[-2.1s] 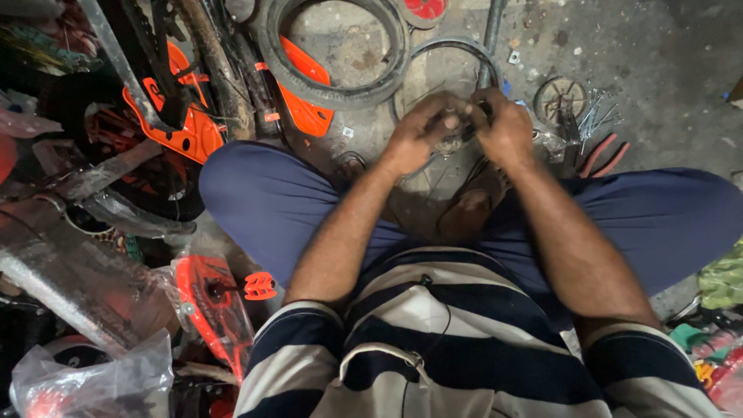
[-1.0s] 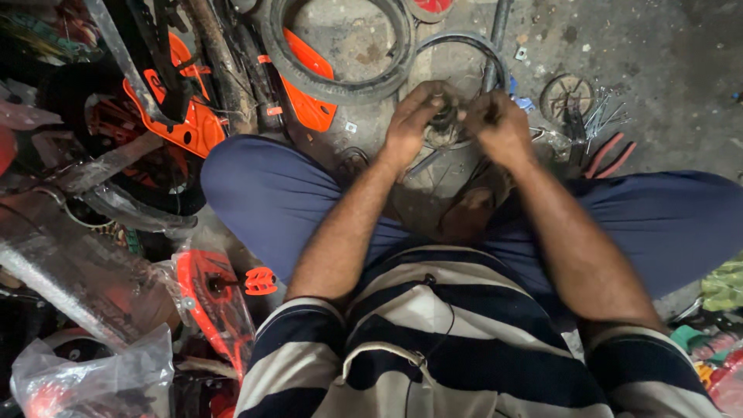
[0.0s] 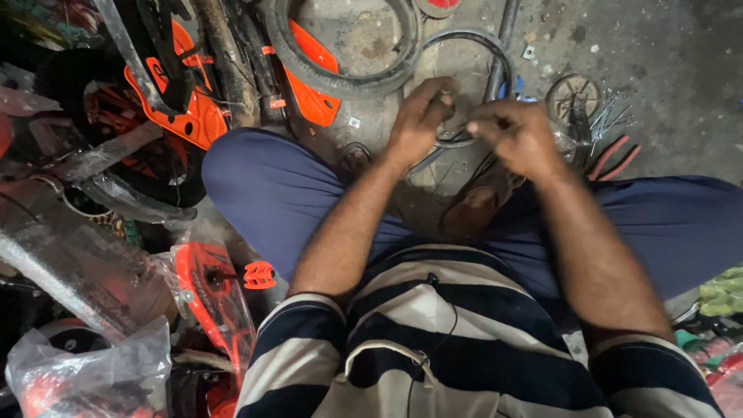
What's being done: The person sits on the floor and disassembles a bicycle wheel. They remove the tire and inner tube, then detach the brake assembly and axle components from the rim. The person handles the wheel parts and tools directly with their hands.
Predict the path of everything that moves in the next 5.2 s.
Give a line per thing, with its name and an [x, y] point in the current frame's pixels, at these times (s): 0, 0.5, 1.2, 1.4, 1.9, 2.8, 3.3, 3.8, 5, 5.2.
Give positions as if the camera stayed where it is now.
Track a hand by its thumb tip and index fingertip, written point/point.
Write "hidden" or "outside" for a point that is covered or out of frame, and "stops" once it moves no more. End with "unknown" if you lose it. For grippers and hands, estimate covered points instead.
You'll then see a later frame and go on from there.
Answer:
metal bicycle wheel hub with axle: [448, 117] [451, 122] [445, 116] [448, 120] [445, 111] [424, 124] [422, 123] [425, 122] [444, 118] [438, 118]
left hand: [444, 100]/[452, 86] [448, 106]/[461, 95] [439, 98]/[451, 90] [443, 100]/[455, 95] [436, 91]/[444, 81] [415, 95]/[430, 94] [411, 89]/[427, 97] [416, 92]/[431, 99] [436, 87]/[437, 82] [415, 76]/[428, 78]
right hand: [469, 130]/[470, 117] [465, 118]/[472, 110] [473, 110]/[484, 83] [489, 103]/[491, 92] [484, 101]/[498, 87] [460, 140]/[459, 99] [471, 102]/[473, 90] [446, 136]/[453, 113] [462, 116]/[453, 117] [461, 124]/[451, 116]

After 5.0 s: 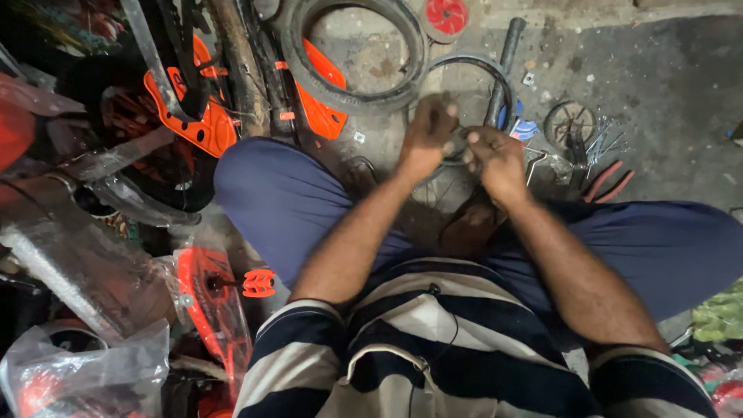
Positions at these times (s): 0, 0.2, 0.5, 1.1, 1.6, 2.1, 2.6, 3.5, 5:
metal bicycle wheel hub with axle: [453, 139] [448, 138] [444, 140] [464, 147] [433, 137] [432, 126] [463, 119] [488, 133] [497, 151]
left hand: [448, 110]/[448, 105] [428, 98]/[440, 101] [435, 103]/[454, 115] [458, 137]/[459, 122] [421, 91]/[439, 102] [405, 91]/[423, 96] [437, 113]/[449, 93] [446, 143]/[455, 115] [458, 153]/[466, 131]
right hand: [470, 138]/[462, 139] [469, 146]/[460, 138] [460, 154]/[464, 143] [485, 139]/[483, 131] [474, 142]/[481, 135] [444, 161]/[454, 148] [492, 147]/[495, 140] [531, 146]/[537, 130] [536, 171]/[548, 155]

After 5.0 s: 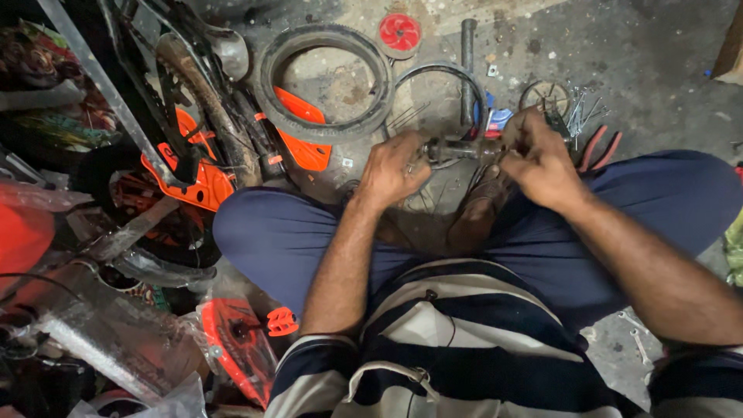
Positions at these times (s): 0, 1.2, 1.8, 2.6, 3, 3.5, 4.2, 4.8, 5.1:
metal bicycle wheel hub with axle: [462, 149] [466, 142] [464, 146] [465, 148] [463, 152] [463, 155] [404, 187] [387, 189] [398, 184]
left hand: [425, 159]/[426, 138] [424, 150]/[426, 127] [415, 131]/[415, 115] [424, 148]/[426, 125] [435, 160]/[433, 135] [434, 164]/[435, 140] [363, 208]/[362, 181] [349, 205]/[341, 190] [358, 200]/[352, 186]
right hand: [506, 157]/[512, 139] [510, 156]/[512, 141] [502, 156]/[507, 148] [505, 154]/[509, 147] [498, 160]/[503, 152] [495, 169]/[498, 156] [448, 193]/[444, 172] [434, 191]/[424, 175] [443, 191]/[439, 175]

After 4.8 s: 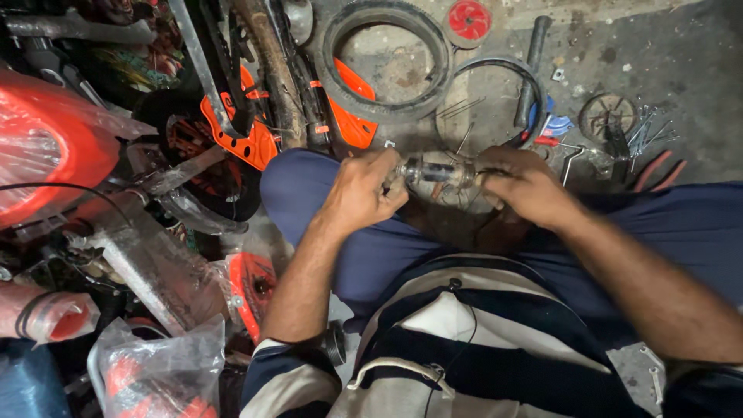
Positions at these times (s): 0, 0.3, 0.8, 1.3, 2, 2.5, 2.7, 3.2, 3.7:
metal bicycle wheel hub with axle: [439, 173] [451, 170] [469, 150] [492, 141] [483, 156] [423, 155] [449, 146] [512, 147] [430, 173]
left hand: [400, 182]/[396, 165] [409, 179]/[407, 163] [442, 178]/[454, 123] [475, 157]/[476, 123] [465, 168]/[466, 140] [424, 181]/[415, 170] [452, 174]/[444, 151] [500, 156]/[499, 114] [429, 143]/[428, 138]
right hand: [484, 183]/[477, 166] [494, 184]/[493, 168] [511, 159]/[511, 149] [546, 142]/[543, 147] [523, 147]/[528, 158] [493, 198]/[498, 181] [491, 189]/[502, 155] [493, 173]/[505, 139] [711, 173]/[740, 162]

